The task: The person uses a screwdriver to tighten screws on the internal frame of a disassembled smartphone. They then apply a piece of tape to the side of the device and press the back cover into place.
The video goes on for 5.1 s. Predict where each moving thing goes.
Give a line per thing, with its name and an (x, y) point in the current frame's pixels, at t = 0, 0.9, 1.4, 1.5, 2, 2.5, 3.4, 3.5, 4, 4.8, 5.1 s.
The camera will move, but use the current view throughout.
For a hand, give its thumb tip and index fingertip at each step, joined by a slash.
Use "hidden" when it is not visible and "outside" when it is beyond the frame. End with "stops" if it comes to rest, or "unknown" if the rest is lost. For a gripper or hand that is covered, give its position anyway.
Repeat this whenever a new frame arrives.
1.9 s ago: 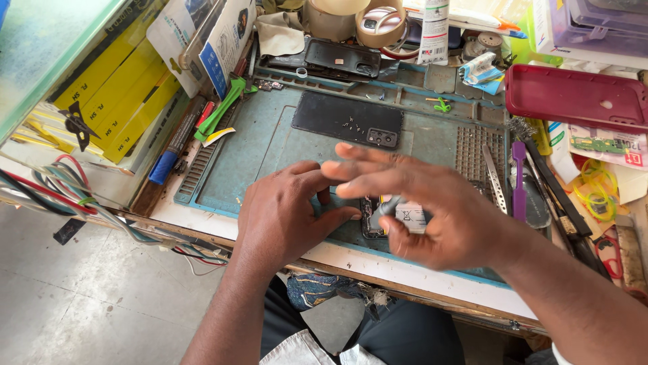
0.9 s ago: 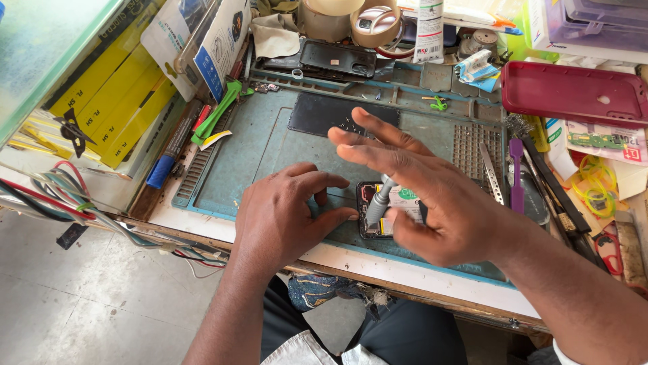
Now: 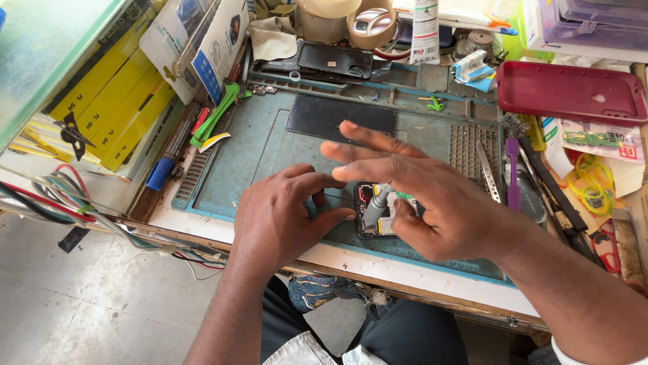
grey precision screwdriver: (376, 205) (378, 203) (378, 202) (377, 203) (378, 203) (378, 188) (377, 193) (374, 195) (372, 198) (370, 205) (373, 210)
left hand: (350, 218)/(335, 193) (351, 216)/(337, 191) (352, 217)/(340, 190) (351, 216)/(335, 191) (350, 217)/(339, 190) (343, 207)/(340, 185) (341, 221)/(345, 197) (342, 221)/(343, 197) stops
right hand: (404, 207)/(336, 173) (382, 211)/(341, 174) (368, 226)/(341, 172) (365, 239)/(342, 176) (365, 235)/(338, 158) (384, 207)/(362, 128) (381, 210)/(354, 145) (378, 212)/(348, 148) (376, 211)/(346, 159) (374, 222)/(347, 176) (377, 237)/(355, 198)

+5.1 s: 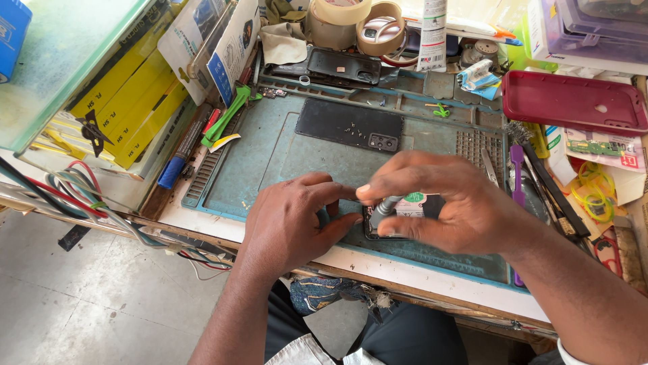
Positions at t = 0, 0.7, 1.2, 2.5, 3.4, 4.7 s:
grey precision screwdriver: (383, 209) (387, 206) (387, 203) (380, 202) (408, 161) (430, 133)
opened smartphone with exposed battery: (419, 211) (419, 211) (419, 211) (419, 211) (427, 214) (440, 214)
left hand: (354, 221)/(349, 200) (351, 220)/(351, 196) (352, 219)/(348, 200) (346, 220)/(346, 204) (367, 237)/(357, 232) (347, 121)/(345, 116)
right hand: (386, 236)/(366, 196) (380, 237)/(358, 183) (390, 218)/(359, 163) (385, 223)/(349, 157) (401, 181)/(398, 101) (413, 153)/(415, 76)

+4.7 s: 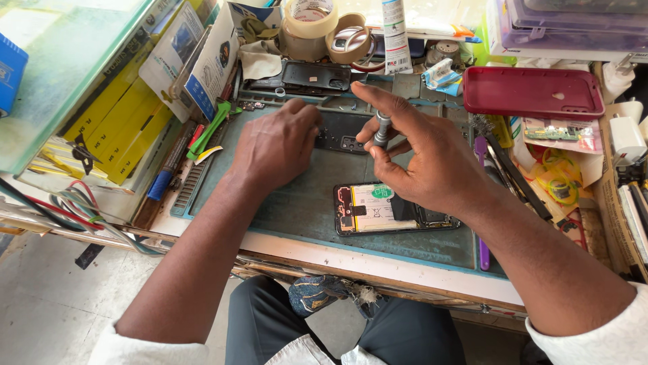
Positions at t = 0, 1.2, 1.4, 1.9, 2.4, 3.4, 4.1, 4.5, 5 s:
grey precision screwdriver: (381, 133) (379, 172) (374, 166) (376, 187) (377, 208) (382, 207) (384, 204) (414, 142) (400, 152)
opened smartphone with exposed battery: (397, 208) (381, 191) (378, 185) (377, 185) (374, 188) (377, 192) (381, 196) stops
small black SIM tray: hidden hidden hidden hidden (319, 195) (295, 167) (300, 129) stops
left hand: (316, 128)/(315, 123) (310, 209)/(313, 200) (311, 203)/(312, 199) (309, 202)/(307, 200) (312, 206)/(302, 211) (286, 164)/(286, 172) (290, 126)/(283, 123) (326, 156)/(321, 137) (378, 235)/(380, 170)
right hand: (372, 153)/(357, 82) (369, 230)/(363, 155) (364, 228)/(359, 149) (363, 221)/(359, 148) (362, 224)/(355, 149) (366, 230)/(358, 160) (367, 229)/(362, 169) (396, 161)/(408, 146) (397, 166)/(392, 149)

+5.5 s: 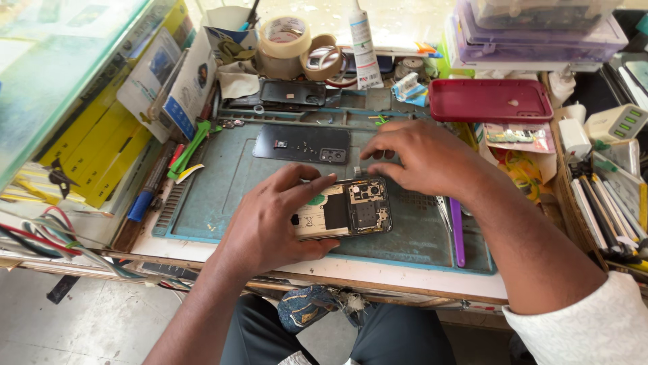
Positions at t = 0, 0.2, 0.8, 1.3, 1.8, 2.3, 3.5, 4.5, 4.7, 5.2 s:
opened smartphone with exposed battery: (332, 210) (327, 209) (324, 206) (323, 206) (324, 214) (323, 204) (310, 182) (306, 190) (315, 197) (311, 191)
left hand: (330, 247)/(332, 176) (325, 248)/(319, 174) (324, 247)/(314, 174) (329, 248)/(314, 173) (329, 252)/(315, 166) (328, 245)/(311, 166) (217, 209)/(288, 169) (296, 203)/(286, 186) (315, 215)/(305, 192) (312, 188)/(309, 175)
right hand: (372, 173)/(367, 158) (367, 161)/(359, 156) (361, 173)/(342, 167) (357, 172)/(346, 156) (346, 190)/(335, 182) (349, 167)/(333, 158) (355, 179)/(349, 165) (344, 213)/(339, 198) (345, 216)/(337, 201) (343, 233)/(341, 208)

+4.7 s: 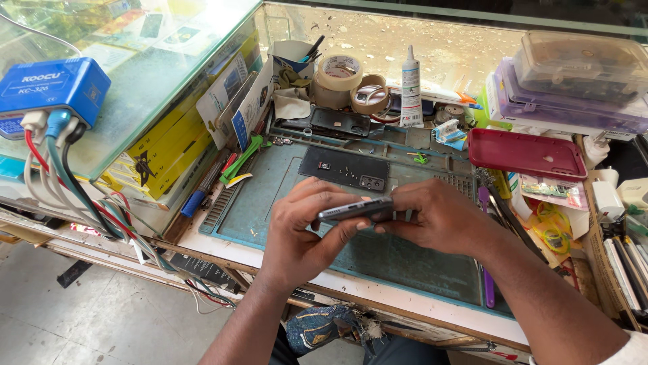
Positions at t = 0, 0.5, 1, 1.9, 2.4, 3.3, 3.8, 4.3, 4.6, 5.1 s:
opened smartphone with exposed battery: (356, 212) (356, 205) (368, 198) (384, 194) (378, 198) (341, 193) (360, 226) (364, 231) (365, 228) (370, 227)
thin flat metal pry card: hidden hidden (502, 237) (502, 237) (502, 237) (538, 192) (462, 237) (442, 233) (424, 234) (416, 238)
left hand: (367, 225)/(361, 203) (363, 201)/(360, 190) (378, 193)/(374, 178) (390, 202)/(388, 187) (385, 204)/(383, 188) (344, 194)/(343, 176) (364, 233)/(356, 218) (384, 239)/(380, 213) (390, 242)/(384, 215) (394, 236)/(390, 217)
right hand: (382, 234)/(376, 219) (380, 249)/(379, 226) (494, 239)/(494, 215) (433, 323)/(434, 307) (532, 271)/(537, 242) (534, 216)/(542, 184) (429, 242)/(429, 223) (421, 243)/(417, 222) (411, 243)/(410, 229) (418, 251)/(414, 221)

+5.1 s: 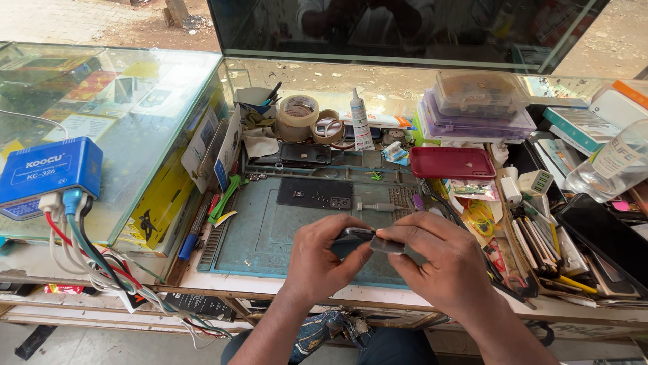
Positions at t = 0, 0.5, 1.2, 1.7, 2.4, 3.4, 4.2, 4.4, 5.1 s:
opened smartphone with exposed battery: (350, 241) (357, 245) (352, 251) (355, 243) (368, 240) (377, 242) (359, 246) (347, 242) (337, 243)
thin flat metal pry card: (388, 244) (379, 250) (366, 257) (413, 242) (431, 246) (415, 247) (356, 251) (351, 252) (319, 252)
left hand: (370, 245)/(364, 230) (376, 252)/(368, 238) (381, 254)/(373, 233) (404, 242)/(396, 233) (403, 249)/(389, 243) (370, 251)/(368, 240) (351, 253)/(362, 237) (342, 253)/(352, 238) (337, 258)/(345, 242)
right hand: (390, 253)/(384, 231) (395, 256)/(384, 232) (395, 252)/(378, 230) (422, 245)/(418, 228) (427, 251)/(424, 234) (428, 254)/(415, 235) (380, 251)/(365, 237) (375, 255)/(365, 242) (347, 259)/(340, 244)

